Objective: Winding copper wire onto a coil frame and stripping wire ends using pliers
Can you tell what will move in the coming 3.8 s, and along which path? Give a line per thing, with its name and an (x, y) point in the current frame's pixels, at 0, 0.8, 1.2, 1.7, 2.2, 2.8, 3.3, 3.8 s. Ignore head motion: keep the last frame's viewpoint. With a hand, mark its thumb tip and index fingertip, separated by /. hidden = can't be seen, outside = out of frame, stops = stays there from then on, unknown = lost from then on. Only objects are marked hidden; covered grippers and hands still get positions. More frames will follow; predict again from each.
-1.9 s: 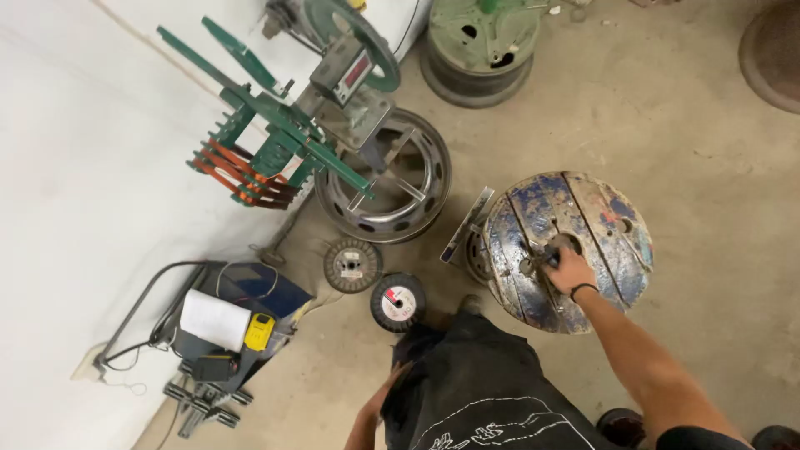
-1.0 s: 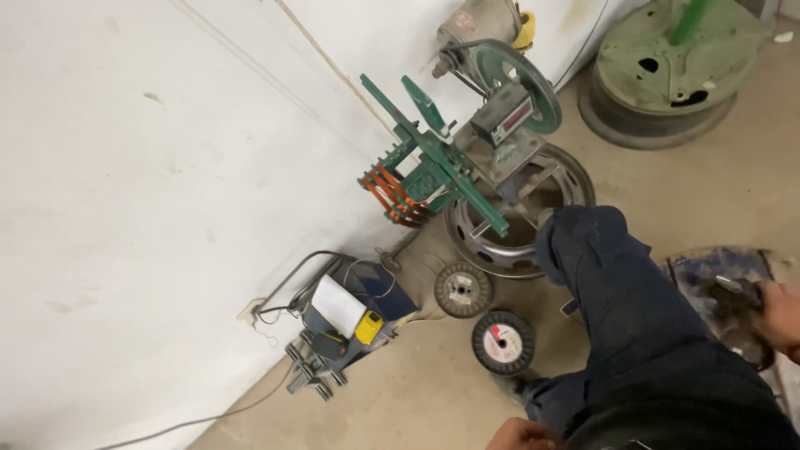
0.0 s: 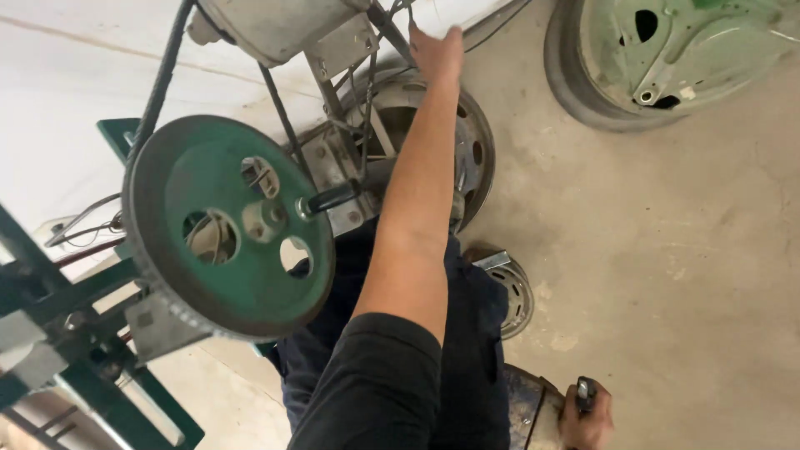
dark-handled cutting pliers: (584, 395) (523, 404) (472, 412) outside outside stops
thin yellow tie wire: hidden (363, 333) (303, 445) outside outside outside outside outside
left hand: (456, 32)/(415, 21) (349, 437)/(361, 393) outside outside outside outside outside outside
right hand: (572, 389)/(586, 381) (585, 360)/(602, 367) (447, 418)/(445, 413) outside outside outside/(338, 449) outside outside

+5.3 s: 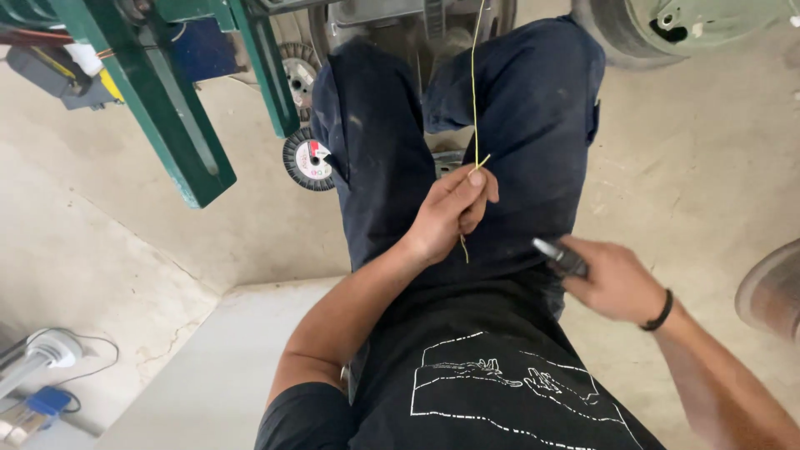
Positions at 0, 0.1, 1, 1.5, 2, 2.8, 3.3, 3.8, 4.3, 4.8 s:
dark-handled cutting pliers: (561, 259) (554, 220) (495, 199) (511, 261) (552, 273) (528, 195) (515, 181) (591, 76) outside outside
thin yellow tie wire: (476, 144) (474, 162) (454, 191) (498, 220) (496, 201) (485, 195) (481, 192) (492, 241) (503, 191) (516, 129)
left hand: (475, 170)/(493, 194) (476, 191)/(494, 214) (405, 216)/(423, 226) (484, 198)/(516, 201) (480, 146)/(484, 175) (481, 176)/(470, 200) (480, 181)/(472, 206) (533, 265)/(519, 234) (507, 180)/(518, 178) (510, 118)/(516, 123)
right hand: (563, 278)/(554, 262) (561, 246)/(537, 236) (499, 226)/(480, 214) (502, 291)/(493, 279) (552, 290)/(545, 282) (546, 223)/(518, 207) (519, 199)/(512, 196) (586, 119)/(558, 85) outside outside

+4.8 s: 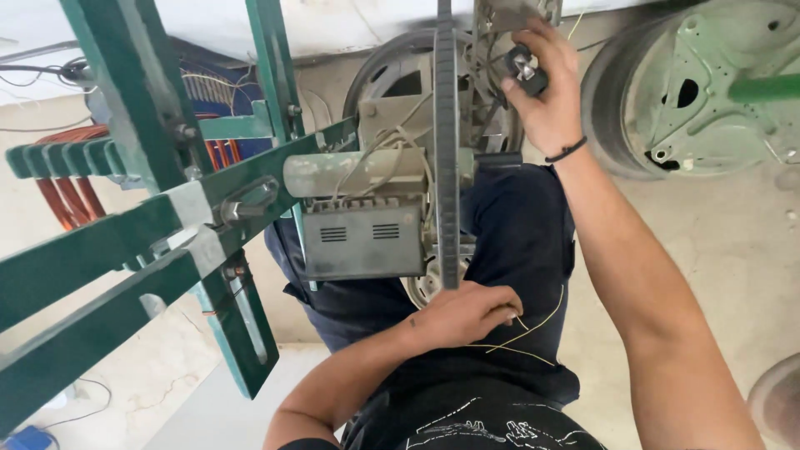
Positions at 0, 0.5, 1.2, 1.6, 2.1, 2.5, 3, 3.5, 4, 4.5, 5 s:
thin yellow tie wire: (519, 320) (428, 328) (318, 382) (381, 402) (426, 364) (416, 356) (393, 345) (385, 358) (387, 354) (380, 419) outside
left hand: (514, 312)/(519, 311) (418, 323)/(429, 318) (313, 397)/(308, 383) (377, 416)/(378, 406) (413, 354)/(419, 371) (398, 346)/(406, 353) (374, 335)/(387, 344) (375, 374)/(371, 354) (359, 347)/(367, 343) outside outside
right hand: (504, 79)/(518, 40) (455, 303)/(452, 294) (332, 362)/(344, 377) (401, 380)/(403, 387) (438, 359)/(436, 360) (428, 360)/(422, 359) (400, 356)/(403, 342) (394, 356)/(397, 353) (406, 354)/(411, 355) (491, 380)/(502, 373) outside

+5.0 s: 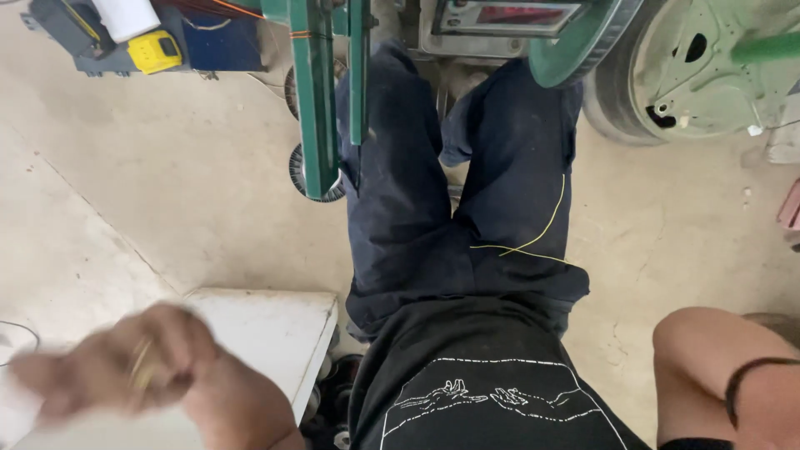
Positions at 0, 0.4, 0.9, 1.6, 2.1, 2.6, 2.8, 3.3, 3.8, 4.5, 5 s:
thin yellow tie wire: (140, 365) hidden hidden hidden (315, 242) outside outside outside outside outside outside
left hand: (8, 374)/(40, 421) (394, 289)/(400, 280) (209, 269)/(217, 258) (159, 313)/(171, 295) (215, 277)/(250, 260) (42, 0)/outside outside outside outside outside outside
right hand: (779, 402)/(757, 406) (394, 286)/(387, 253) (389, 249)/(382, 234) (337, 259)/(325, 239) (366, 210)/(369, 213) outside outside outside outside outside outside

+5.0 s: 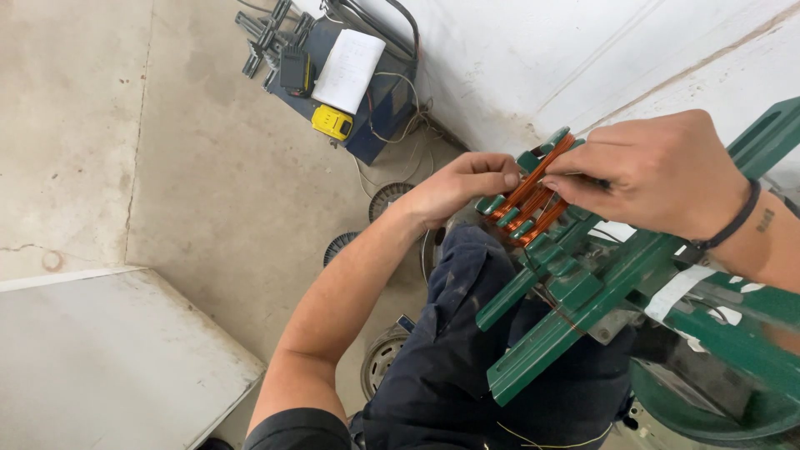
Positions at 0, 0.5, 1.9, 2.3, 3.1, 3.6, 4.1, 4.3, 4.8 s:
thin yellow tie wire: (538, 183) (554, 180) (544, 171) (537, 186) (543, 180) (535, 175) (546, 166) (543, 172) (543, 164)
left hand: (513, 178)/(517, 187) (536, 177)/(544, 192) (527, 179)/(536, 173) (504, 162)/(500, 157) (540, 179)/(540, 170) (536, 177)/(534, 176) (535, 165)/(532, 175) (530, 178)/(535, 175) (512, 196)/(509, 207)
right hand: (555, 181)/(556, 171) (574, 198)/(576, 175) (539, 181)/(529, 165) (573, 217)/(572, 215) (557, 193)/(551, 175) (554, 193)/(546, 182) (543, 178)/(526, 153) (550, 173)/(549, 168) (571, 120)/(582, 135)

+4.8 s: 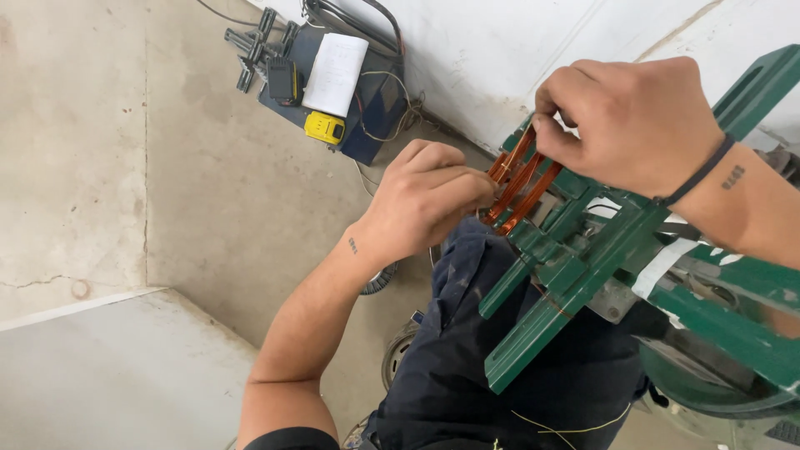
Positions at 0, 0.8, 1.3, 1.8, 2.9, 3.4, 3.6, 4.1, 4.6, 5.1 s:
thin yellow tie wire: (515, 153) hidden hidden (562, 155) stops
short yellow tie wire: hidden outside (512, 435) (519, 186) (509, 161) (510, 159) (513, 166) (503, 189) (504, 172) (494, 155)
left hand: (484, 188)/(484, 200) outside outside (545, 217)/(491, 238) (526, 164)/(506, 171) (527, 163)/(501, 178) (531, 182)/(527, 181) (512, 244)/(509, 238) (516, 188)/(518, 182) (505, 173)/(505, 166)
right hand: (544, 103)/(557, 117) outside (591, 447)/(582, 432) (548, 254)/(547, 212) (555, 214)/(544, 198) (560, 219)/(543, 215) (550, 198)/(537, 181) (546, 201)/(533, 184) (538, 192)/(523, 204) (516, 194)/(509, 173)

